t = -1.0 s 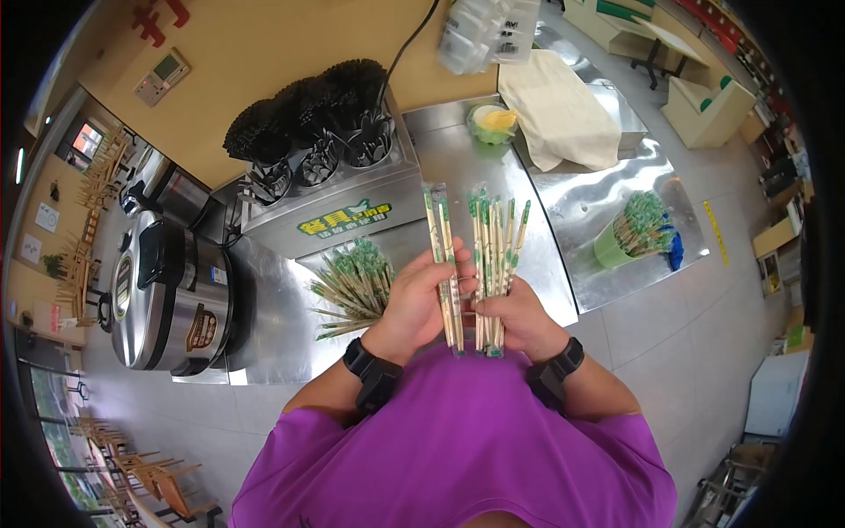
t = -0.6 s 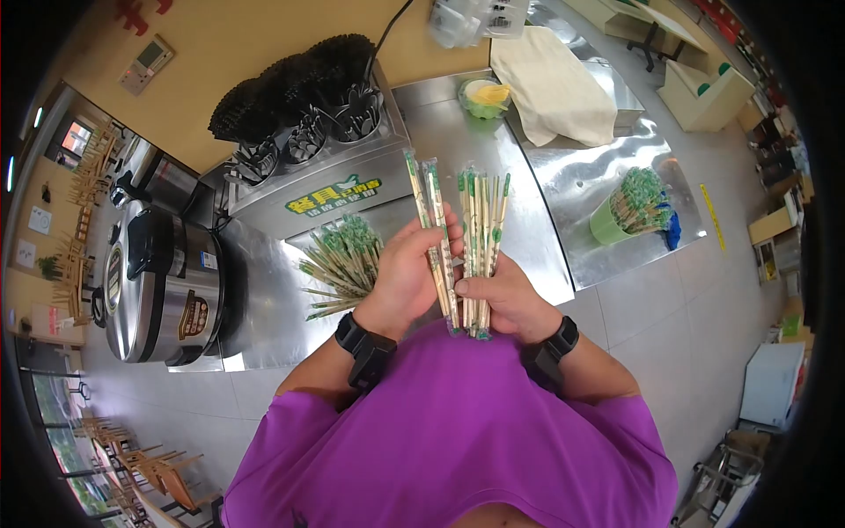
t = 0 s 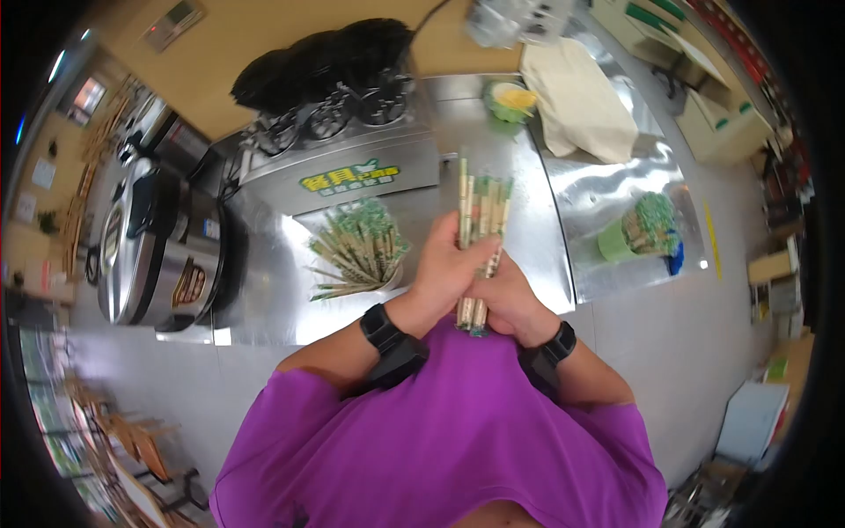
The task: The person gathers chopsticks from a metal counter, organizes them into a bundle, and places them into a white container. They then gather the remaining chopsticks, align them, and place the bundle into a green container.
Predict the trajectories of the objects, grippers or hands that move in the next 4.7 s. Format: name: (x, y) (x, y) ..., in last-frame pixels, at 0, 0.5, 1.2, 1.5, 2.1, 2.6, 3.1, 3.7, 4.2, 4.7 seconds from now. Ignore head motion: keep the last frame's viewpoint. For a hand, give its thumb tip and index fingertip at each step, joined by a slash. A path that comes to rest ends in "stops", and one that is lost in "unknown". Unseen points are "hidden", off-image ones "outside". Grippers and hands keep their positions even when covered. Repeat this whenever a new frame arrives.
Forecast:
bundle of wrapped chopsticks: (483, 251) (355, 222) (362, 238) hidden hidden hidden hidden hidden hidden hidden
white cup of wrapped chopsticks: (363, 253) (363, 253) (363, 253) (363, 253) (371, 239) (383, 243) (369, 245) (375, 244) (396, 245) (387, 244)
left hand: (491, 238)/(483, 214) (391, 236)/(370, 204) (370, 270)/(329, 222) (353, 305)/(286, 253) (401, 266)/(370, 224) (410, 274)/(378, 226) (406, 283)/(362, 203) (402, 257)/(360, 204) (424, 286)/(383, 208) (426, 267)/(381, 207)
right hand: (457, 282)/(458, 241) (365, 271)/(352, 234) (377, 274)/(387, 186) (359, 283)/(367, 183) (377, 286)/(380, 197) (372, 235)/(370, 191) (368, 240)/(364, 199) (365, 244)/(367, 201) (398, 202)/(385, 201) (372, 234)/(381, 206)

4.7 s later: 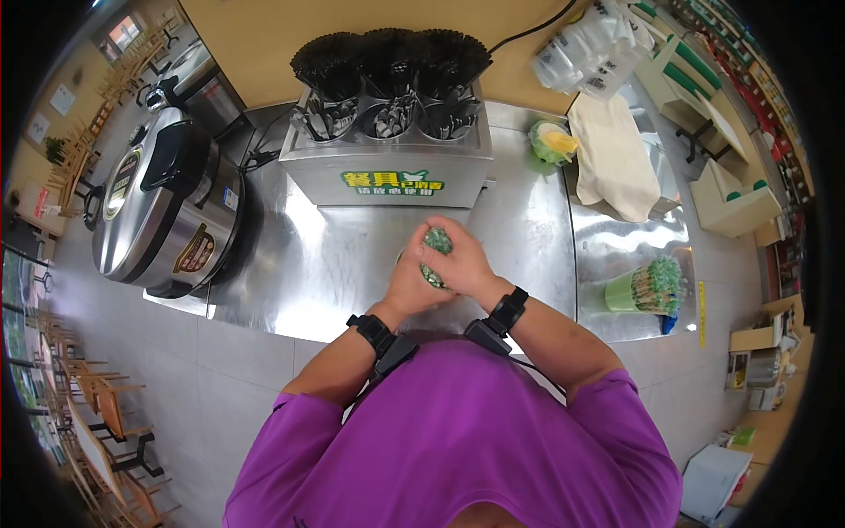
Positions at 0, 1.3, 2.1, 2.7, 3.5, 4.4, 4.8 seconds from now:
white cup of wrapped chopsticks: (434, 261) (485, 253) (522, 149) (507, 118) stops
green cup of wrapped chopsticks: (639, 289) (639, 289) (639, 289) (639, 289) (639, 289) (626, 248) (570, 189)
left hand: (463, 290)/(430, 222) (505, 281)/(474, 217) (455, 269)/(431, 245) stops
right hand: (419, 247)/(430, 221) (485, 258)/(482, 240) (531, 116)/(534, 106) (508, 81)/(525, 71) (662, 276)/(700, 251) (653, 239)/(660, 237) (599, 176)/(607, 173)

